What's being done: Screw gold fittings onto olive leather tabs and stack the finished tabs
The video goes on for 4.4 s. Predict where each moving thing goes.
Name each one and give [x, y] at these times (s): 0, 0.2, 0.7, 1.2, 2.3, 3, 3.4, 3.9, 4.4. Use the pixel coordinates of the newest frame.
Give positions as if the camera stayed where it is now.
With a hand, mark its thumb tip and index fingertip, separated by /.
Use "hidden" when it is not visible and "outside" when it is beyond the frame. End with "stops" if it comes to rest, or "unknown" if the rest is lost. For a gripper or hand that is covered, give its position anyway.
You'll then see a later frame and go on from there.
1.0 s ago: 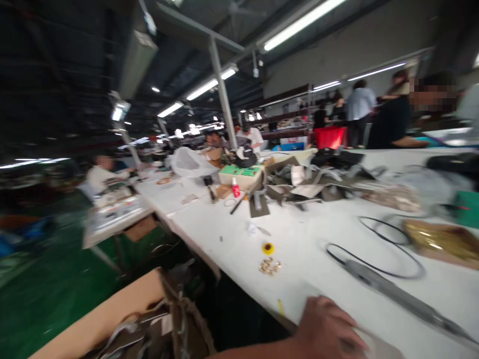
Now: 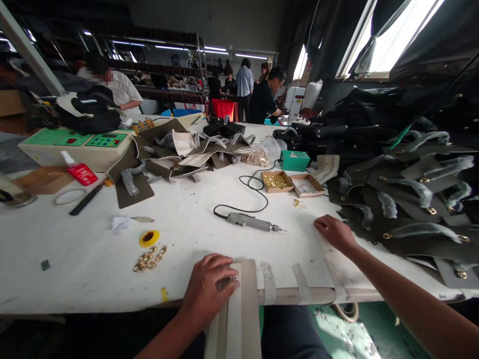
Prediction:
olive leather tab with wrapped handle and beige back: [236, 311] [236, 313] [236, 344] [235, 356] [234, 351] stops
gray electric screwdriver: [252, 222] [252, 222] [252, 222] [252, 222] [252, 222] [252, 222] [251, 222] [257, 233] [251, 240]
left hand: [232, 282]/[238, 276] [232, 281]/[238, 276] [237, 286]/[239, 279] [240, 287]/[238, 277] stops
right hand: [317, 224]/[315, 226] [318, 224]/[316, 226] [276, 257]/[277, 260] [237, 279]/[239, 286] [238, 278]/[243, 282] [245, 253]/[248, 256] [253, 229]/[254, 221] [237, 243]/[245, 252] [229, 252]/[238, 259]

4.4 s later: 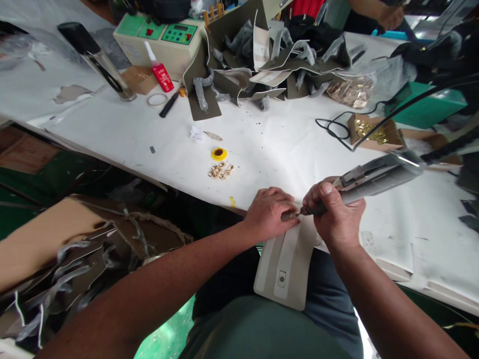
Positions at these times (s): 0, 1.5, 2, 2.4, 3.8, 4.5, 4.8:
olive leather tab with wrapped handle and beige back: [285, 259] [285, 260] [286, 261] [288, 263] [289, 271] [294, 273] [297, 275]
gray electric screwdriver: [363, 181] [351, 185] [342, 186] [343, 181] [341, 193] stops
left hand: [299, 222]/[296, 214] [298, 220]/[295, 214] [298, 219]/[297, 212] [298, 221]/[297, 214] [268, 231]/[275, 226] [292, 239]/[296, 254] [296, 236]/[298, 251]
right hand: [320, 184]/[322, 196] [304, 194]/[313, 204] [298, 195]/[307, 206] [308, 188]/[309, 200] [300, 265]/[304, 259] [307, 251]/[304, 243] [311, 249]/[307, 244]

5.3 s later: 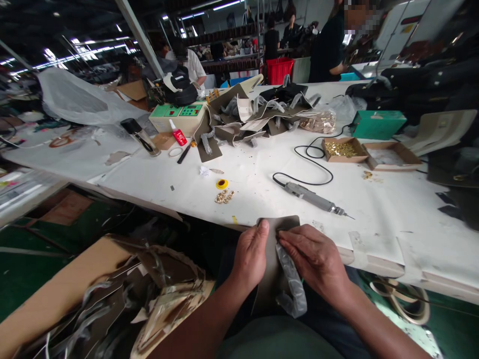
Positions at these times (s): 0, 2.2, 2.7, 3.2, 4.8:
olive leather tab with wrapped handle and beige back: [278, 264] hidden hidden [271, 224] [282, 224]

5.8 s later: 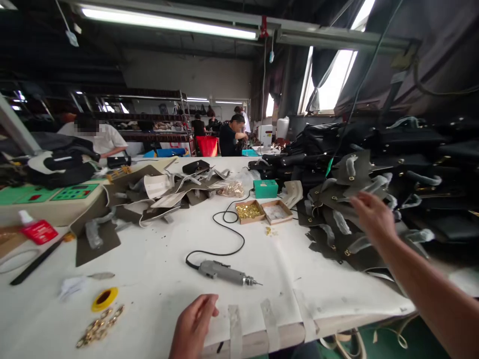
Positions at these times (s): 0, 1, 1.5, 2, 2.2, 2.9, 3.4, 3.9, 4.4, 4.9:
olive leather tab with wrapped handle and beige back: [353, 172] [303, 181] [303, 181] [303, 181] [303, 181] [303, 181] [303, 181] [303, 181] [303, 181] hidden
left hand: [220, 294]/[219, 308] [212, 309]/[219, 319] [212, 313]/[219, 321] [215, 315]/[222, 323] [218, 310]/[224, 318] [217, 311]/[223, 320] [217, 312]/[223, 321] [218, 311]/[223, 319] [218, 311]/[224, 319] [214, 318]/[220, 327]
right hand: [351, 194]/[353, 190] [286, 241]/[288, 243] unknown

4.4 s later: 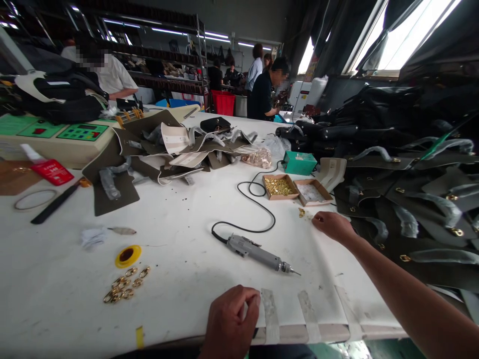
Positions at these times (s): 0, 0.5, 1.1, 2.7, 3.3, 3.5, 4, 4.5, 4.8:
small gold fitting: hidden hidden hidden hidden hidden [144, 286] outside outside outside
left hand: [255, 298]/[259, 305] [254, 309]/[260, 318] [188, 349]/outside outside outside outside outside outside outside
right hand: [316, 221]/[317, 225] [295, 226]/[295, 223] [138, 278]/[141, 272] [195, 337]/[206, 335] [139, 285]/[134, 288] [148, 284]/[148, 286] outside outside outside

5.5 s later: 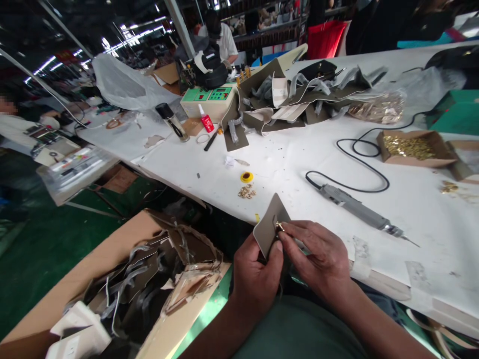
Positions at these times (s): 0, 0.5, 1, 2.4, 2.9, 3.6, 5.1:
olive leather tab with wrapped handle and beige back: [274, 231] [282, 233] [302, 263] [305, 256] [304, 248] [303, 237] [306, 255]
left hand: [279, 244]/[282, 237] [264, 248]/[281, 224] [291, 215]/[276, 194] [302, 214]/[300, 204] [304, 213]/[309, 208] [301, 213]/[307, 208] [304, 219]/[306, 211]
right hand: [285, 236]/[280, 229] [282, 241]/[280, 224] [307, 223]/[291, 215] [309, 217]/[316, 219] [311, 215]/[318, 219] outside [467, 217]/[475, 223]

